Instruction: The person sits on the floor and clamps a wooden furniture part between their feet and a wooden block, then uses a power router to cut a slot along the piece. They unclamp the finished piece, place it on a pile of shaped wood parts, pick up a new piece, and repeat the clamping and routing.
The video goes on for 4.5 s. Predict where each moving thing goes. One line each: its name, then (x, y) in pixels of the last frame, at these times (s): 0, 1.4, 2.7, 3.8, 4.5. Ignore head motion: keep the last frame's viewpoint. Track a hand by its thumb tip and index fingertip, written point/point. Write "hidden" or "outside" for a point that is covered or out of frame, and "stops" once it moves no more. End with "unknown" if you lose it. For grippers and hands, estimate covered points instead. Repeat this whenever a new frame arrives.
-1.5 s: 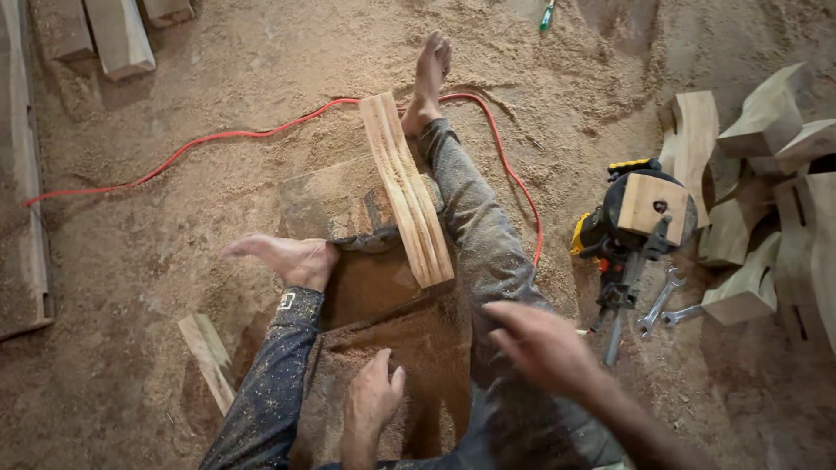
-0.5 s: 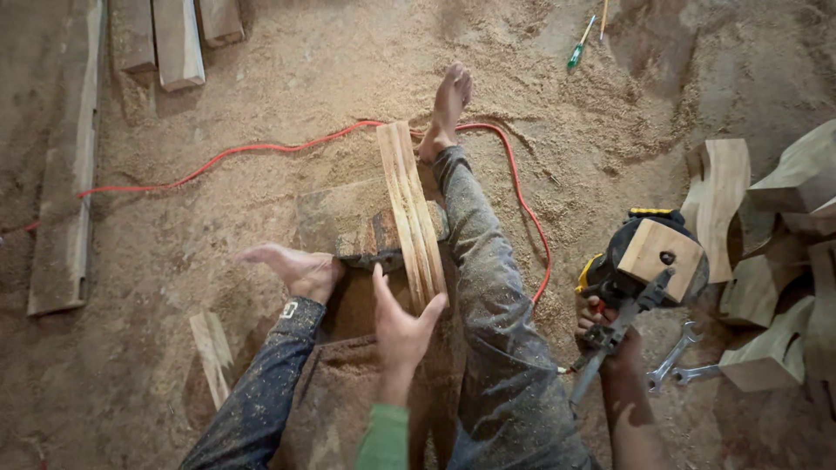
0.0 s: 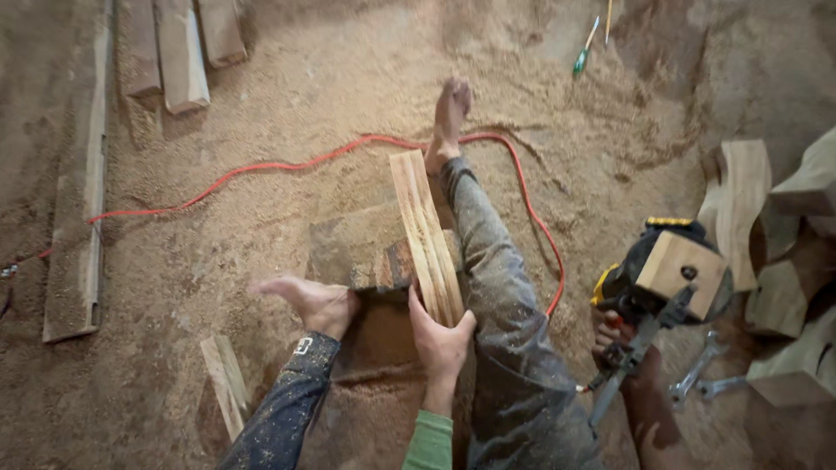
yellow and black power router: (664, 281) (438, 181) stops
curved wooden leg with grooves: (427, 239) (435, 269) stops
left hand: (467, 309)/(409, 282) (365, 190)/(363, 194) (362, 185)/(361, 201) (360, 184)/(359, 196) (360, 178)/(356, 181)
right hand: (622, 317)/(613, 314) (514, 183)/(504, 178) (490, 201)/(495, 192) (477, 194)/(491, 186) (479, 182)/(499, 178)

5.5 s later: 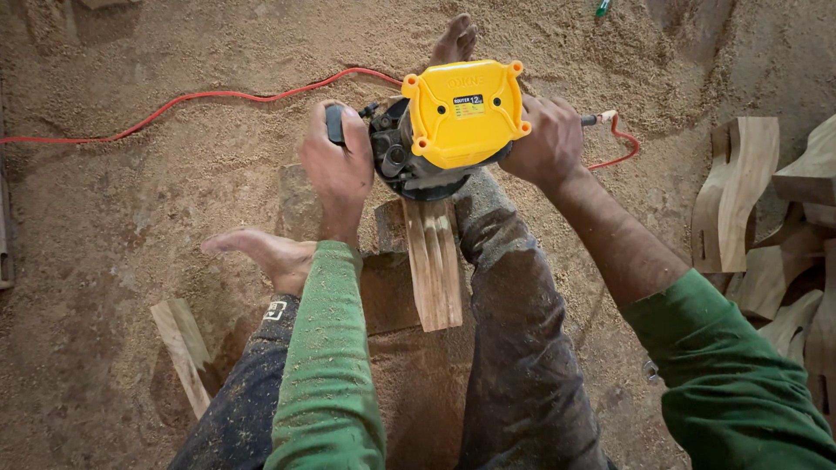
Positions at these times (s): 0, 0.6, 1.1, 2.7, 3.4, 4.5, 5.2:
yellow and black power router: (448, 128) (450, 122) (454, 111) (626, 74) (627, 97) (693, 87) (686, 233)
left hand: (348, 109)/(346, 112) (339, 97)/(339, 98) (336, 83)/(338, 87) unknown
right hand: (486, 121)/(510, 125) (476, 107)/(509, 114) (479, 97)/(513, 107) (572, 89)/(593, 90) (574, 99)/(627, 104) (632, 149)/(631, 140) (469, 55)/(477, 51)

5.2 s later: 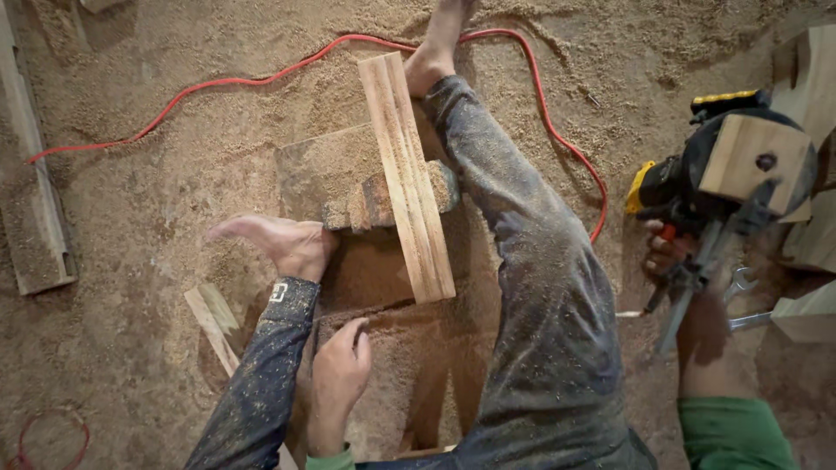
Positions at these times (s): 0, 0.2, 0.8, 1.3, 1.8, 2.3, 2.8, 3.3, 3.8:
yellow and black power router: (725, 176) (724, 157) (731, 163) (707, 178) stops
curved wooden leg with grooves: (406, 178) (406, 178) (406, 178) (406, 178) (406, 178) (406, 178) (406, 172) (405, 157) (404, 167)
small metal vise key: hidden hidden hidden (437, 329) (516, 272) (475, 192) stops
left hand: (362, 334)/(360, 317) (352, 355)/(343, 347) (293, 215)/(293, 219) (436, 343)/(439, 344) (493, 354)/(495, 325) (418, 288)/(384, 254) (452, 259)/(387, 228) (450, 219)/(382, 201) (444, 223)/(381, 200)
right hand: (452, 1)/outside (423, 17)/(444, 6) outside (529, 286)/(526, 275) (507, 269)/(493, 262) (474, 204)/(463, 192) (477, 184)/(477, 199) (475, 194)/(477, 202) (466, 190)/(471, 201)

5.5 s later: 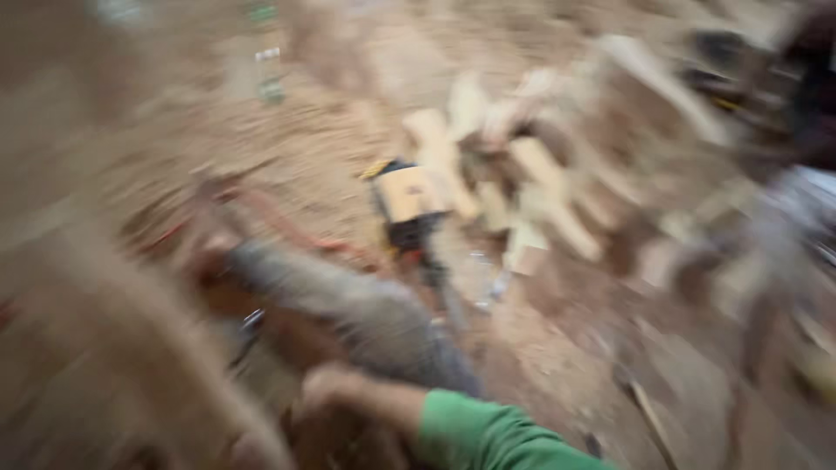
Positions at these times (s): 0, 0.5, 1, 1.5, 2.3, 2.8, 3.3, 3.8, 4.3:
curved wooden leg with grooves: (144, 346) (382, 340) (524, 337) (556, 341) (546, 337) (610, 318) stops
right hand: (275, 412)/(277, 402) (582, 370)/(571, 363) (719, 395)/(754, 407) (686, 410)/(721, 423) (684, 416)/(720, 429) (685, 416)/(720, 428) (688, 411)/(724, 422) (700, 408)/(735, 417) (697, 415)/(728, 424)

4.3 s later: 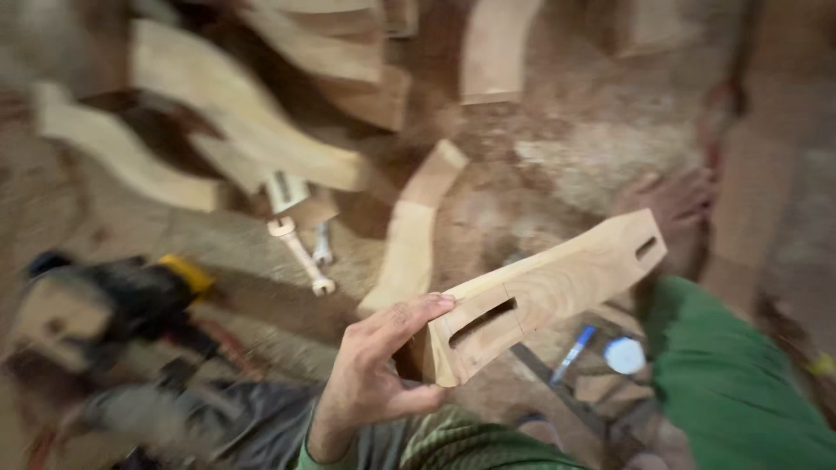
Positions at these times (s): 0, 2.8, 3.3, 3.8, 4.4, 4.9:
curved wooden leg with two slots: (549, 290) (409, 259) (410, 262) (413, 262) (410, 266) (413, 259)
left hand: (437, 381)/(441, 303) (374, 306)/(343, 285) (356, 293)/(352, 272) (361, 306)/(345, 284) (366, 310)/(343, 289) (192, 356)/(227, 327)

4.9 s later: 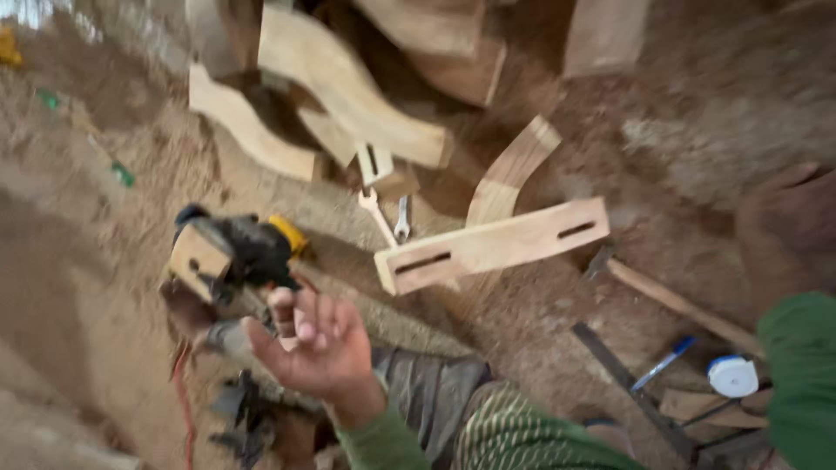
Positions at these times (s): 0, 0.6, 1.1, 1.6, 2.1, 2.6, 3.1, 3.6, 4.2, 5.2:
curved wooden leg with grooves: (498, 196) (498, 196) (498, 196) (498, 196) (504, 213) (500, 205) (763, 169) outside outside hidden
curved wooden leg with two slots: (494, 245) (496, 247) (557, 245) outside outside hidden hidden hidden hidden hidden
curved wooden leg with a dark knot: (605, 34) (605, 34) (605, 34) (605, 34) (605, 34) (605, 34) (605, 34) outside (665, 3) outside
left hand: (286, 314)/(315, 292) (422, 286)/(390, 240) (528, 303)/(522, 252) (740, 56)/outside (507, 246)/(469, 200) (505, 273)/(457, 235) (681, 215)/(669, 190) (649, 70)/outside (605, 134)/(604, 86) (576, 226)/(577, 199)

